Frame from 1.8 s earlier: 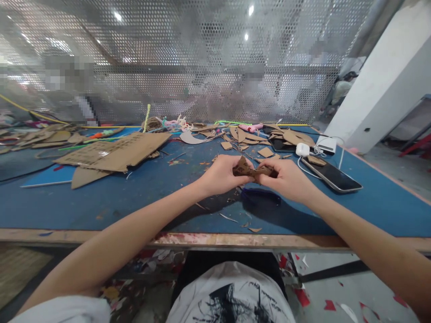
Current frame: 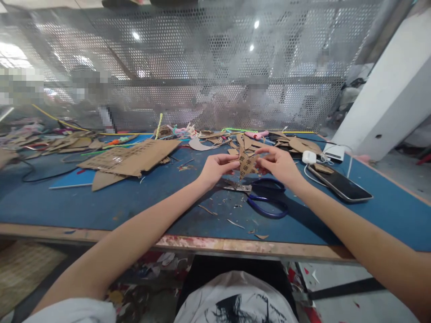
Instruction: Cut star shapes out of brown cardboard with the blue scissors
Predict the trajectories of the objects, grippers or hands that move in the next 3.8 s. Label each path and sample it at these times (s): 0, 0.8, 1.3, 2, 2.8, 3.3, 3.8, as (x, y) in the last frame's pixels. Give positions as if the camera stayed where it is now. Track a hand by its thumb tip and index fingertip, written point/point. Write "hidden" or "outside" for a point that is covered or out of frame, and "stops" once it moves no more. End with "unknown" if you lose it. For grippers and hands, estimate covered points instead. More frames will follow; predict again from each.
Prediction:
brown cardboard star: (247, 164) (265, 137) (246, 148) (245, 159) (247, 157) (248, 157) (248, 152)
left hand: (243, 164)/(240, 158) (232, 153)/(231, 158) (245, 164)/(241, 163) (239, 158)/(237, 153) (239, 161)/(236, 161) (247, 165)/(245, 167) (242, 158)/(240, 162)
right hand: (256, 160)/(254, 156) (266, 149)/(267, 153) (255, 160)/(256, 163) (259, 158)/(256, 155) (251, 166)/(258, 166) (251, 166)/(260, 168) (256, 154)/(264, 172)

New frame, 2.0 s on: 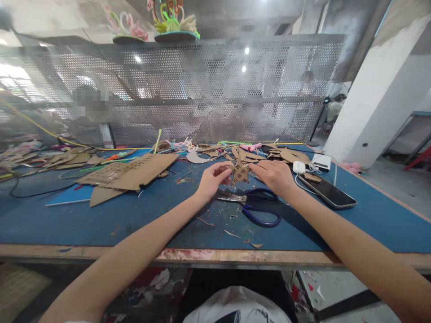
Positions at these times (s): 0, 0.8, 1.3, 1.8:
left hand: (234, 171)/(232, 166) (234, 173)/(232, 173) (241, 177)/(240, 179) (237, 171)/(235, 174)
right hand: (253, 170)/(250, 168) (245, 178)/(253, 178) (246, 177)/(255, 179) (249, 167)/(258, 183)

